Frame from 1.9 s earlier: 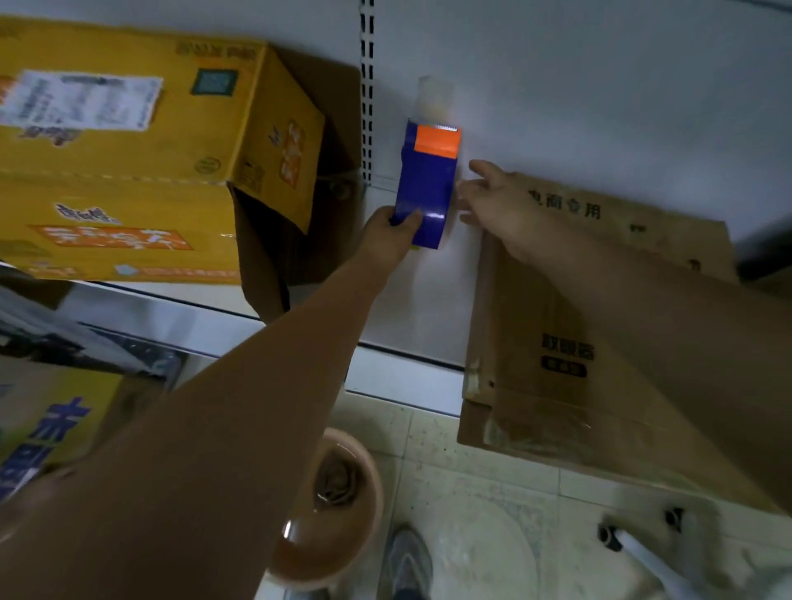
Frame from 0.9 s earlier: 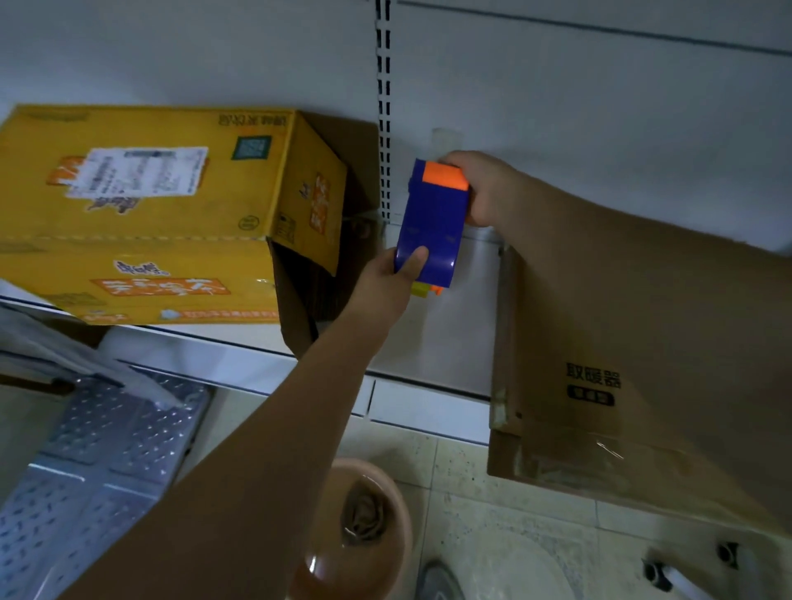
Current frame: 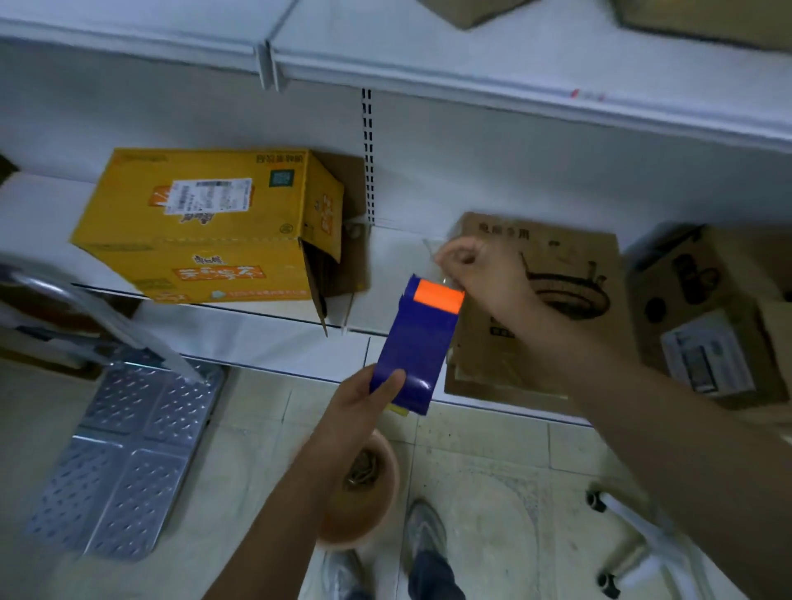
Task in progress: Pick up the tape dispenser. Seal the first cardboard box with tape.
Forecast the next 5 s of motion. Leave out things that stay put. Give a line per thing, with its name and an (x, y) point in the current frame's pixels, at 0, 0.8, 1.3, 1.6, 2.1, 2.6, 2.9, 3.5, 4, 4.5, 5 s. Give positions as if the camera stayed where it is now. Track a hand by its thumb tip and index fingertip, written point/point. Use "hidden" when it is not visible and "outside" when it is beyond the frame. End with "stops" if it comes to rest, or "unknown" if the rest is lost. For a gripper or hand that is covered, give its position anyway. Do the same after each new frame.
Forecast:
blue and orange tape dispenser: (420, 345) outside (410, 571) (633, 483) outside hidden outside hidden hidden hidden outside
left hand: (403, 370)/(412, 379) (413, 507)/(426, 478) (405, 397)/(437, 382) (646, 324)/(584, 320) outside unknown
right hand: (438, 257)/(436, 259) (446, 430)/(426, 415) (470, 475)/(423, 400) (613, 412)/(608, 307) outside outside outside outside outside outside outside

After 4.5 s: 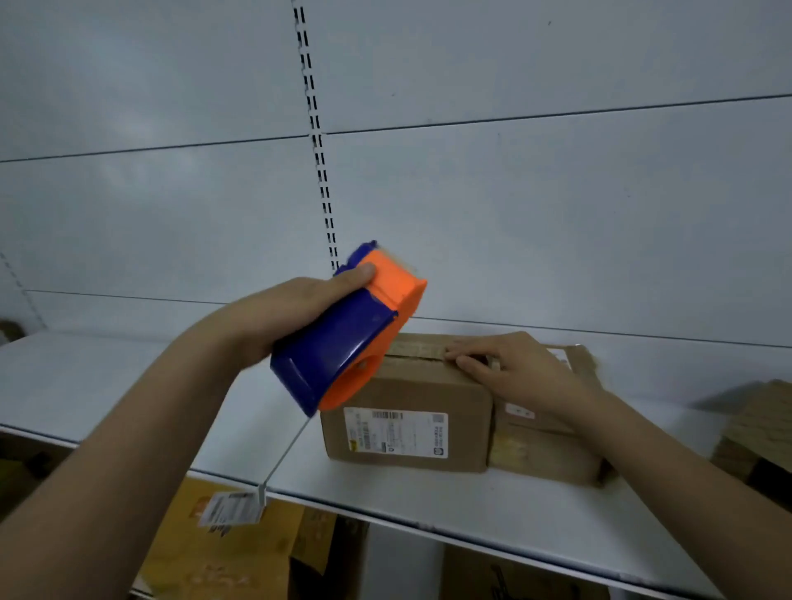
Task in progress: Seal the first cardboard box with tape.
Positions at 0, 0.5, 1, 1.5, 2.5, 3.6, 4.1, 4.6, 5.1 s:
blue and orange tape dispenser: (350, 329) (392, 326) (408, 330) (413, 324) (402, 322) (403, 322) (406, 316) (410, 336) (397, 331)
left hand: (375, 274)/(366, 318) (456, 322)/(396, 319) (481, 287)/(421, 317) (400, 329)/(387, 273) (370, 310)/(370, 306) (374, 315)/(365, 310) (390, 319)/(383, 262) (408, 324)/(452, 293) (386, 331)/(448, 286)
right hand: (458, 358)/(444, 354) (444, 340)/(465, 297) (476, 322)/(479, 322) (504, 331)/(498, 335) (508, 365)/(507, 359) (448, 405)/(481, 320) (452, 408)/(473, 322) (451, 410)/(464, 335) (453, 413)/(469, 338)

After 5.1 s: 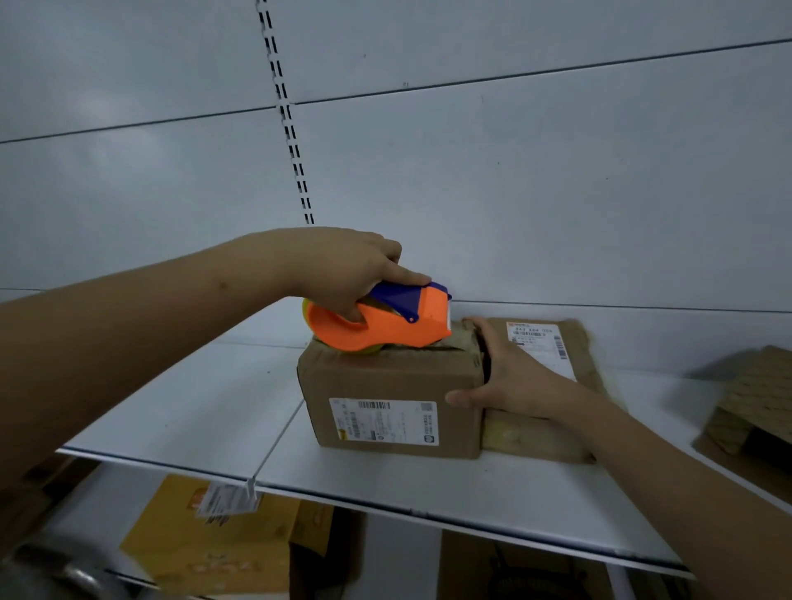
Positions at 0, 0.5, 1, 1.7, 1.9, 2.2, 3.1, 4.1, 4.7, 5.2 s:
blue and orange tape dispenser: (381, 315) (375, 307) (366, 293) (343, 305) (344, 300) (340, 301) (317, 301) (270, 321) (269, 361) (282, 371)
brown cardboard box with white side label: (392, 395) (392, 395) (392, 395) (392, 395) (392, 395) (392, 395) (392, 395) (391, 381) (389, 377) (391, 357)
left hand: (369, 317)/(433, 266) (361, 316)/(416, 255) (368, 310)/(377, 239) (310, 282)/(364, 254) (294, 289)/(332, 247) (305, 307)/(294, 281) (281, 296)/(274, 273) (231, 344)/(239, 319) (269, 386)/(272, 373) (254, 418)/(240, 353)
right hand: (443, 398)/(458, 319) (444, 397)/(457, 318) (443, 396)/(456, 316) (441, 394)/(435, 318) (441, 393)/(438, 315) (441, 396)/(436, 317) (442, 395)/(435, 319) (430, 379)/(443, 305) (430, 376)/(420, 297) (430, 340)/(419, 294)

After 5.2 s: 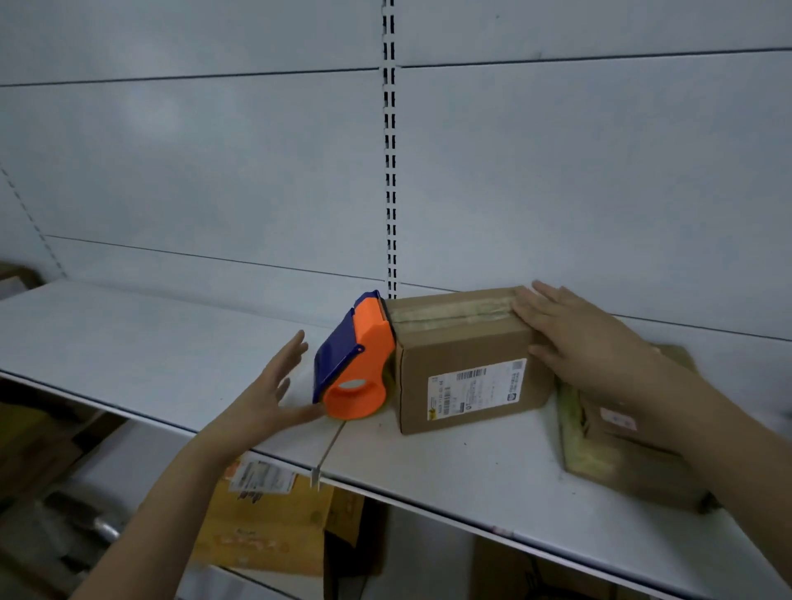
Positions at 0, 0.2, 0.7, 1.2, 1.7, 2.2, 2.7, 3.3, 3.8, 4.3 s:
blue and orange tape dispenser: (355, 359) (357, 358) (375, 380) (382, 390) (336, 408) (357, 414) (361, 410) (355, 405) (377, 393) (376, 396)
brown cardboard box with white side label: (470, 358) (474, 359) (478, 360) (481, 361) (484, 362) (487, 363) (490, 367) (489, 367) (497, 368) (495, 367)
left hand: (331, 407)/(308, 333) (360, 364)/(348, 316) (386, 378)/(359, 348) (409, 400)/(378, 331) (350, 420)/(321, 354) (371, 434)/(344, 365) (375, 427)/(354, 383) (363, 420)/(353, 372) (407, 388)/(389, 357) (375, 385)/(366, 418)
right hand: (521, 345)/(510, 293) (442, 354)/(449, 298) (419, 383)/(413, 327) (426, 383)/(422, 339) (432, 376)/(423, 336) (416, 346)/(427, 329) (420, 375)/(429, 336) (401, 398)/(378, 367) (436, 352)/(423, 327) (428, 375)/(424, 320)

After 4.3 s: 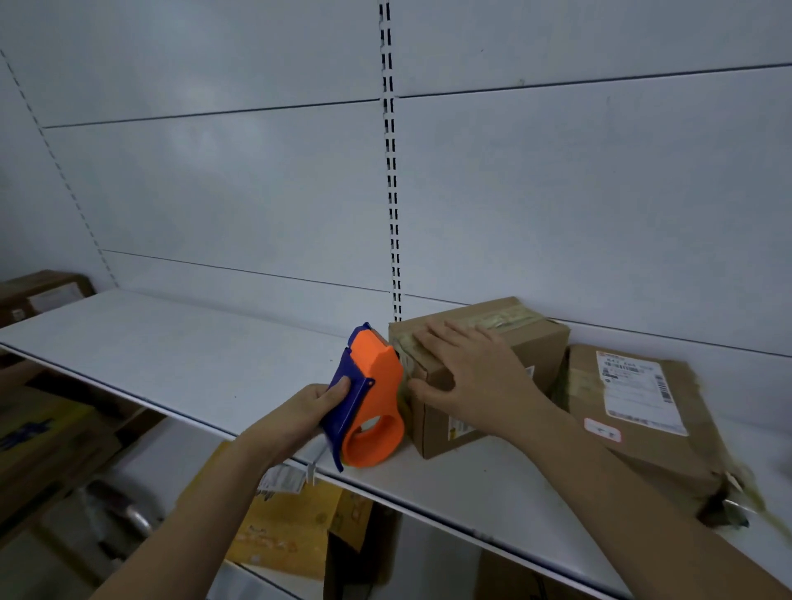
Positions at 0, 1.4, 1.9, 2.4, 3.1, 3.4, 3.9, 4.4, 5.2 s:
blue and orange tape dispenser: (368, 398) (326, 365) (310, 374) (329, 368) (431, 423) (436, 435) (418, 425) (423, 442) (432, 447)
left hand: (360, 385)/(359, 419) (378, 349)/(330, 352) (349, 349)/(301, 354) (318, 374)/(297, 394) (425, 471)/(428, 432) (430, 479)/(437, 447) (415, 460)/(418, 436) (417, 479)/(419, 444) (432, 485)/(432, 451)
right hand: (409, 378)/(414, 328) (424, 413)/(414, 316) (425, 413)/(418, 315) (424, 349)/(403, 309) (421, 339)/(408, 358) (425, 358)/(427, 353) (438, 340)/(441, 352) (441, 375)/(414, 335) (442, 412)/(430, 427)

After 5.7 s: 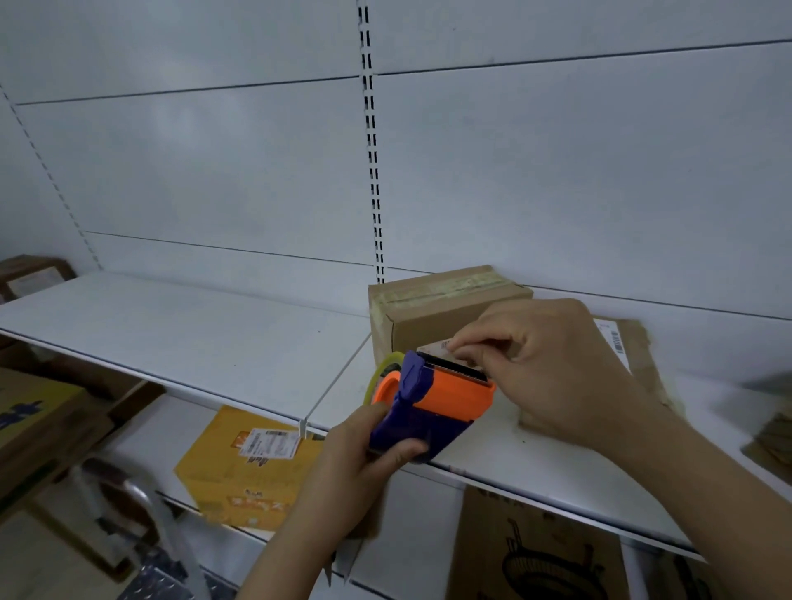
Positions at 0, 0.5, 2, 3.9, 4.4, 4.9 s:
blue and orange tape dispenser: (428, 403) (402, 418) (372, 372) (382, 371) (395, 380) (408, 391)
left hand: (430, 441)/(418, 421) (405, 447)/(392, 440) (352, 364)/(368, 364) (362, 372)/(380, 368) unknown
right hand: (459, 344)/(448, 348) (457, 313)/(449, 311) (363, 272)/(360, 277) (369, 287)/(373, 303) (369, 283)/(374, 301) (374, 284)/(378, 305)

